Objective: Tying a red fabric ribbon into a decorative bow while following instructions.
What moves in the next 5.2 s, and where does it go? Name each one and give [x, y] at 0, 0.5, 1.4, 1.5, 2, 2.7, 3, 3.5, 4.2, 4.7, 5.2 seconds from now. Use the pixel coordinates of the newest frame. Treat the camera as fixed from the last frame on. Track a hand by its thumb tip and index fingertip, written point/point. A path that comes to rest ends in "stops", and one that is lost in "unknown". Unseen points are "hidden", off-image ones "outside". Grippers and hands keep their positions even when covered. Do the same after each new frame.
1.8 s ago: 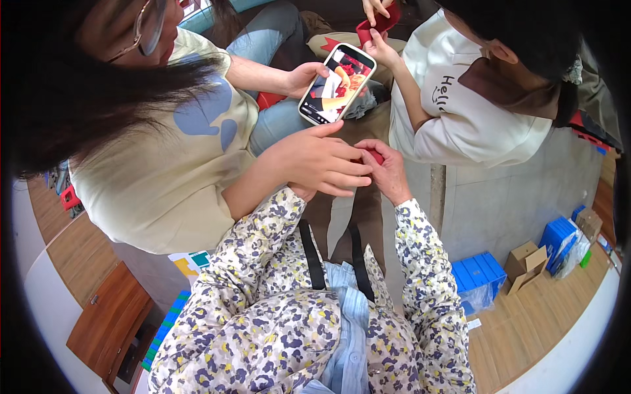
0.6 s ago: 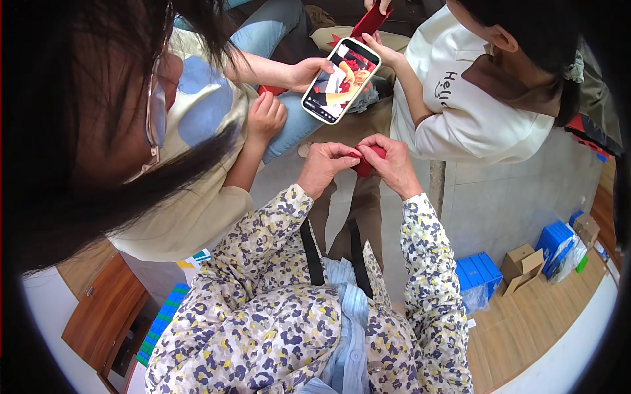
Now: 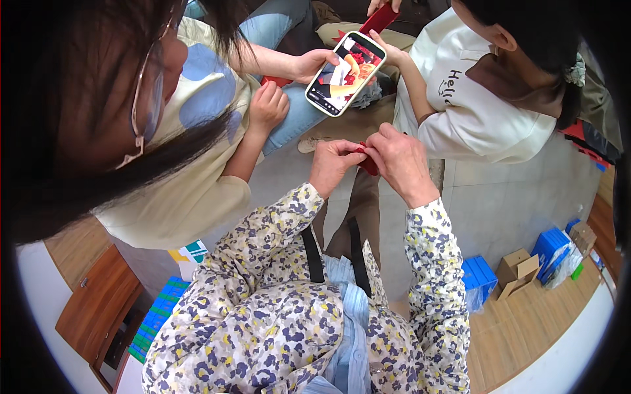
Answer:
red fabric ribbon bow: [368, 163] [349, 162] [356, 149] [358, 150] [373, 149] [380, 152] stops
left hand: [363, 155]/[365, 150] [344, 157]/[346, 152] [347, 148]/[350, 142] [348, 146]/[351, 140] [357, 143]/[360, 137] [361, 144]/[363, 140] [364, 145]/[368, 140] stops
right hand: [371, 152]/[376, 149] [358, 160]/[360, 155] [358, 176]/[358, 163] [356, 179]/[357, 162] [360, 174]/[363, 152] [366, 176]/[370, 154] [370, 180]/[372, 156] [367, 186]/[369, 161] stops

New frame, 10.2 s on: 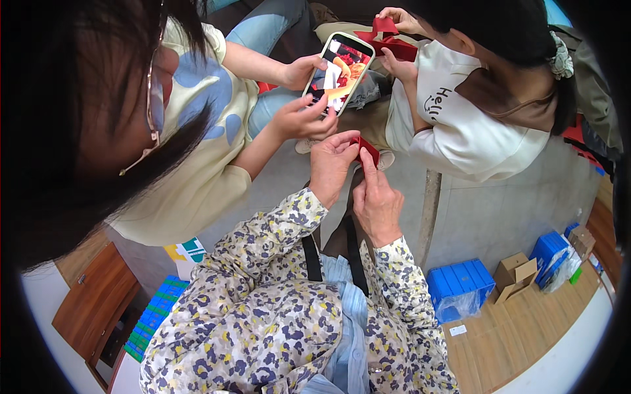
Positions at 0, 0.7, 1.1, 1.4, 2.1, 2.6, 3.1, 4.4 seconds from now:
red fabric ribbon bow: [368, 151] [370, 147] [371, 147] [368, 151] [374, 167] [383, 164] [390, 163] [401, 160]
left hand: [358, 144]/[359, 136] [359, 141]/[360, 135] [359, 140]/[363, 135] [359, 144]/[362, 138] [364, 158]/[369, 153] [373, 153]/[377, 148] [382, 152]/[385, 147] [392, 151]/[392, 146]
right hand: [364, 186]/[367, 148] [363, 180]/[368, 146] [363, 181]/[367, 145] [364, 178]/[370, 148] [386, 158]/[383, 147] [389, 154]/[387, 151] [397, 151]/[392, 150] [408, 151]/[403, 143]

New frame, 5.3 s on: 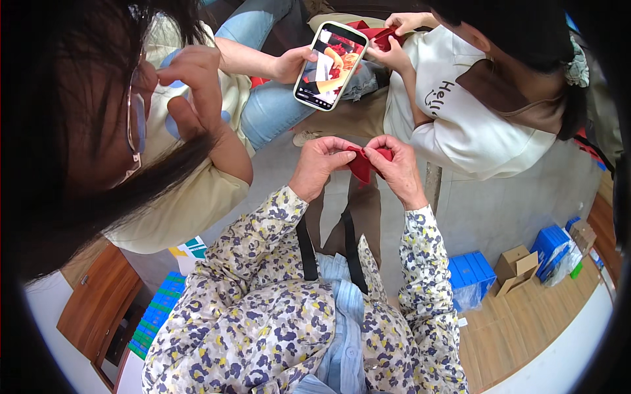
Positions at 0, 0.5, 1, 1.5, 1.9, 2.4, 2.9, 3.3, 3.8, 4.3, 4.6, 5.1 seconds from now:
red fabric ribbon bow: [362, 163] [361, 164] [358, 169] [353, 170] [350, 170] [349, 169] [350, 168] [351, 168] [355, 167] [359, 170] stops
left hand: [352, 153]/[356, 149] [351, 155]/[354, 151] [347, 162]/[348, 156] [343, 162]/[344, 158] [340, 159]/[340, 154] [341, 161]/[343, 156] [343, 158]/[342, 156] [345, 158]/[344, 155] [346, 159]/[347, 155] [351, 165]/[353, 161] stops
right hand: [367, 151]/[368, 150] [365, 154]/[365, 153] [361, 156]/[363, 155] [358, 158]/[358, 158] [354, 157]/[354, 157] [353, 157]/[354, 157] [352, 155]/[354, 156] [353, 155]/[355, 155] [356, 154]/[358, 155] [359, 157]/[359, 157] [365, 159]/[365, 157] [367, 164]/[368, 158]

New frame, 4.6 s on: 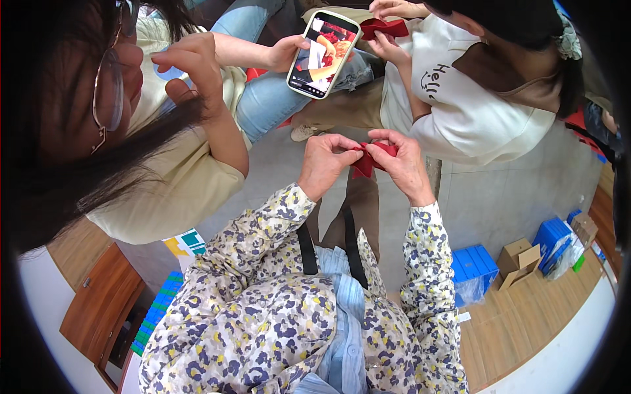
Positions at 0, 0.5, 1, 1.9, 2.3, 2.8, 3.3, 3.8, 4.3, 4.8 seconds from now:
red fabric ribbon bow: [369, 159] [366, 160] [348, 161] [369, 153] [375, 157] [388, 156] [411, 180] [419, 170] [430, 168] [433, 170]
left hand: [359, 153]/[359, 151] [356, 154]/[356, 152] [345, 147]/[346, 145] [359, 141]/[359, 138] [365, 146]/[365, 142] [379, 149]/[377, 143] [408, 173]/[408, 168] [410, 161]/[410, 158] [412, 157]/[411, 154] [415, 159]/[413, 155]
right hand: [371, 146]/[371, 144] [375, 150]/[376, 144] [359, 163]/[359, 156] [365, 183]/[366, 167] [363, 186]/[369, 172] [376, 176]/[392, 154] [401, 184]/[405, 169] [442, 174]/[432, 168] [451, 169]/[442, 169] [453, 170]/[451, 164]

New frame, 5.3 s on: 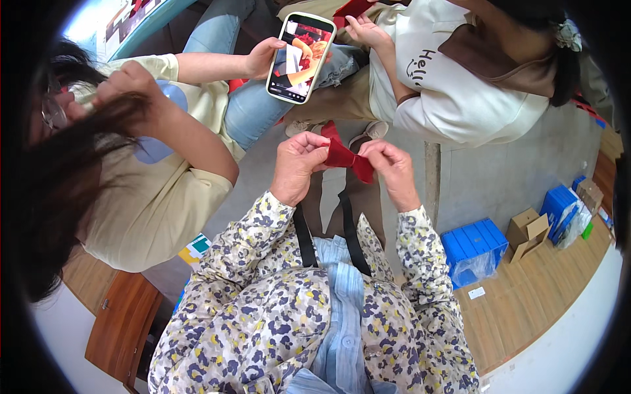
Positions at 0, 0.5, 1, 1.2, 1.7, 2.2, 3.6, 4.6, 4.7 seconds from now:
red fabric ribbon bow: [347, 158] [356, 189] [364, 188] [365, 185] [364, 183] [358, 185] [316, 196] [293, 181] [290, 181]
left hand: [327, 148]/[327, 144] [343, 174]/[345, 170] [349, 185]/[351, 181] [348, 186]/[351, 181] [350, 184]/[352, 180] [346, 181]/[345, 178] [308, 190]/[308, 187] [290, 180]/[290, 179] [288, 180]/[288, 179]
right hand: [370, 150]/[366, 148] [351, 176]/[340, 168] [356, 175]/[356, 170] [358, 170]/[362, 165] [360, 167]/[366, 162] [354, 171]/[359, 166] [323, 181]/[332, 175] [293, 191]/[297, 187] [289, 194]/[293, 190]

